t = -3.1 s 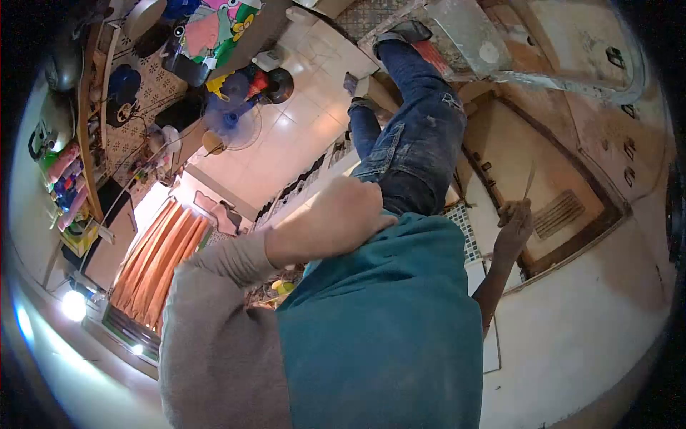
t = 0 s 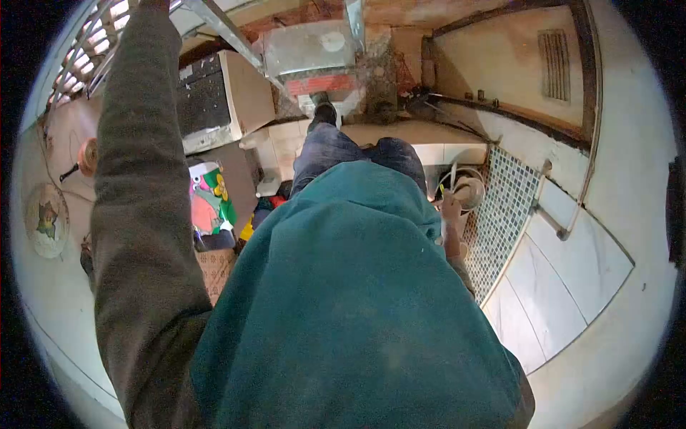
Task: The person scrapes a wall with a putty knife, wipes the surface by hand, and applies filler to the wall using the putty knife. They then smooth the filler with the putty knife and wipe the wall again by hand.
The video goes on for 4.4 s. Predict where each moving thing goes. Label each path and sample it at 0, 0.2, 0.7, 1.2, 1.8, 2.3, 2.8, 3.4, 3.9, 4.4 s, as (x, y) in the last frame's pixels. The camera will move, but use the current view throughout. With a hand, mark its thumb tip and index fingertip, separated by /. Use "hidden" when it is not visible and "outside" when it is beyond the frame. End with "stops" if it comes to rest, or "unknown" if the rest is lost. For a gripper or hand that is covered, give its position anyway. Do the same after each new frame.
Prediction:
right hand: (444, 191)/(445, 194) (459, 134)/(461, 142) unknown

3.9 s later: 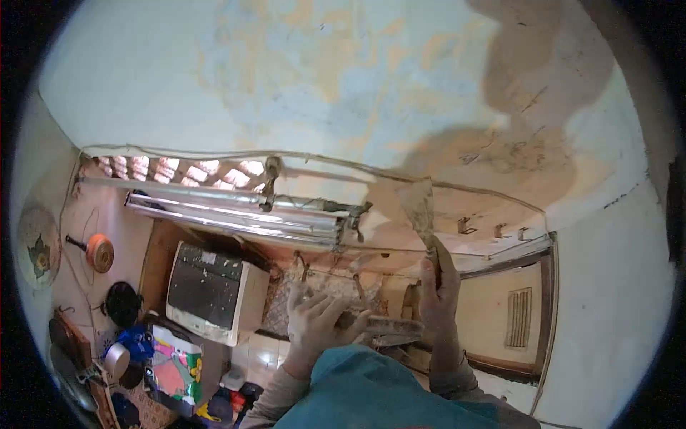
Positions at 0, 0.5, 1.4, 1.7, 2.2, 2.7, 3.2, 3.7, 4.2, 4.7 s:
putty knife with wooden handle: (424, 227) (362, 103) (355, 101) (353, 91) (373, 94) (357, 77) (343, 46) (450, 135) (490, 172) (503, 169)
left hand: (368, 317)/(350, 308) (353, 309)/(341, 312) (348, 311)/(340, 314) (346, 310)/(340, 315) (346, 307)/(341, 314) (345, 308)/(341, 311) (343, 308)/(340, 310) (342, 308)/(337, 312) (345, 305)/(339, 310) (341, 307)/(332, 309)
right hand: (429, 259)/(430, 235) (378, 145)/(377, 112) (361, 138)/(361, 100) (363, 130)/(364, 93) (379, 126)/(381, 90) (372, 118)/(374, 81) (353, 80)/(352, 40) (443, 173)/(466, 138) (485, 195)/(502, 173) (486, 195)/(512, 176)

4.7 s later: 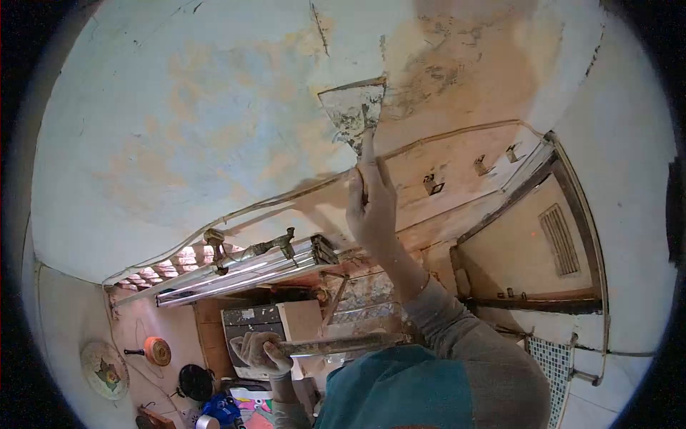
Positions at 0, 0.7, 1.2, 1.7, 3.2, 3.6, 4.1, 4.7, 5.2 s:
putty knife with wooden handle: (358, 131) (356, 127) (364, 130) (361, 115) (384, 100) (375, 102) (395, 100) (358, 192) (307, 284)
right hand: (358, 172)/(373, 131) (356, 173)/(351, 131) (365, 166)/(372, 141) (371, 144)/(377, 123) (390, 129)/(393, 113) (386, 125)/(388, 107) (399, 123)/(398, 110) (372, 221)/(368, 205) (320, 311)/(319, 303)

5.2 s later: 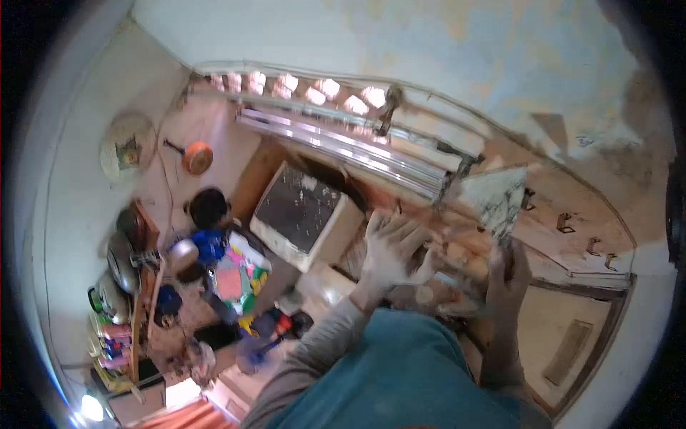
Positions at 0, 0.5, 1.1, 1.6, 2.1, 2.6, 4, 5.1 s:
putty knife with wooden handle: (501, 220) (474, 201) (471, 210) (455, 205) (464, 153) (435, 103) outside (337, 7)
left hand: (435, 245)/(424, 242) (447, 258)/(425, 251) (447, 263)/(434, 247) (442, 260)/(426, 246) (443, 258)/(426, 250) (443, 262)/(421, 250) (368, 20)/outside (357, 4)/outside
right hand: (493, 252)/(492, 243) (479, 223)/(478, 223) (486, 228)/(485, 222) (470, 226)/(470, 226) (466, 188)/(474, 162) (449, 135)/(448, 98) (382, 17)/(386, 1) (345, 19)/(343, 6)

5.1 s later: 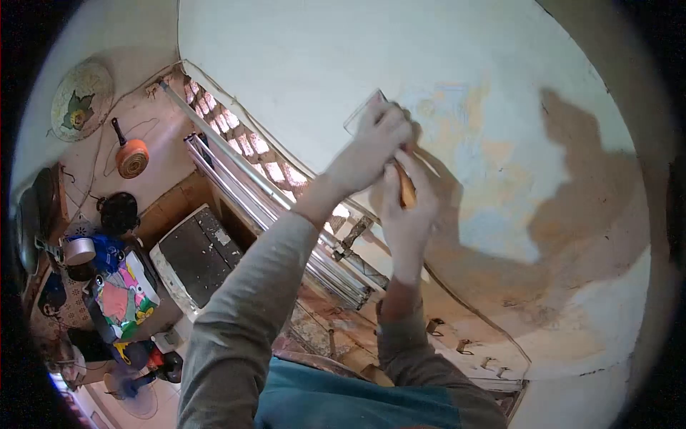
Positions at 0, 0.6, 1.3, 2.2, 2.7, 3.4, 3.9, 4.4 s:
putty knife with wooden handle: (388, 145) (430, 167) (413, 148) (420, 147) (419, 129) (430, 122) (433, 103) (448, 145)
left hand: (404, 150)/(404, 140) (430, 193)/(447, 172) (425, 166)/(427, 152) (425, 178)/(432, 157) (429, 163)/(430, 139) (444, 157)/(444, 138) (465, 130)/(452, 116) (458, 181)/(464, 161)
right hand: (391, 168)/(396, 150) (423, 196)/(436, 185) (408, 179)/(420, 167) (417, 176)/(431, 165) (420, 161)/(428, 152) (429, 157)/(441, 148) (435, 136)/(446, 127) (444, 179)/(455, 169)

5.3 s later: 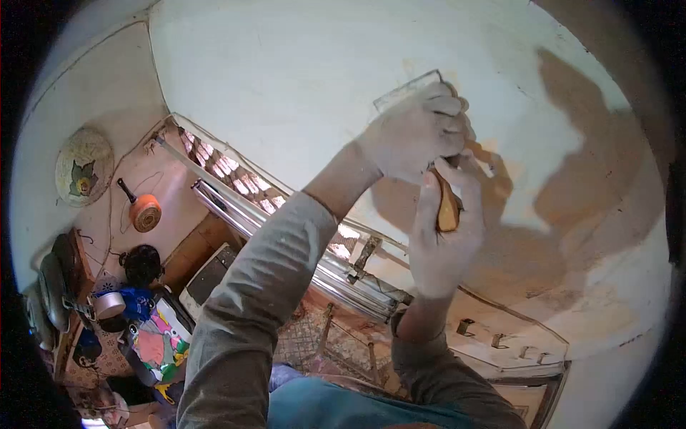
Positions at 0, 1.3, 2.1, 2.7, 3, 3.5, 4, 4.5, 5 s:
putty knife with wooden handle: (431, 146) (433, 151) (440, 160) (390, 164) (207, 328) (182, 420) outside outside (287, 418)
left hand: (459, 170)/(450, 149) (449, 184)/(462, 153) (449, 182)/(454, 150) (408, 188)/(409, 164) (220, 318)/(212, 328) (178, 407)/(179, 403) outside/(176, 424) outside/(182, 427) (301, 405)/(294, 392)
right hand: (433, 181)/(443, 169) (435, 187)/(442, 174) (437, 183)/(445, 171) (419, 206)/(434, 183) (533, 210)/(573, 202) (382, 153)/(396, 114) (464, 153)/(499, 124) (351, 317)/(341, 300) outside/(292, 419)

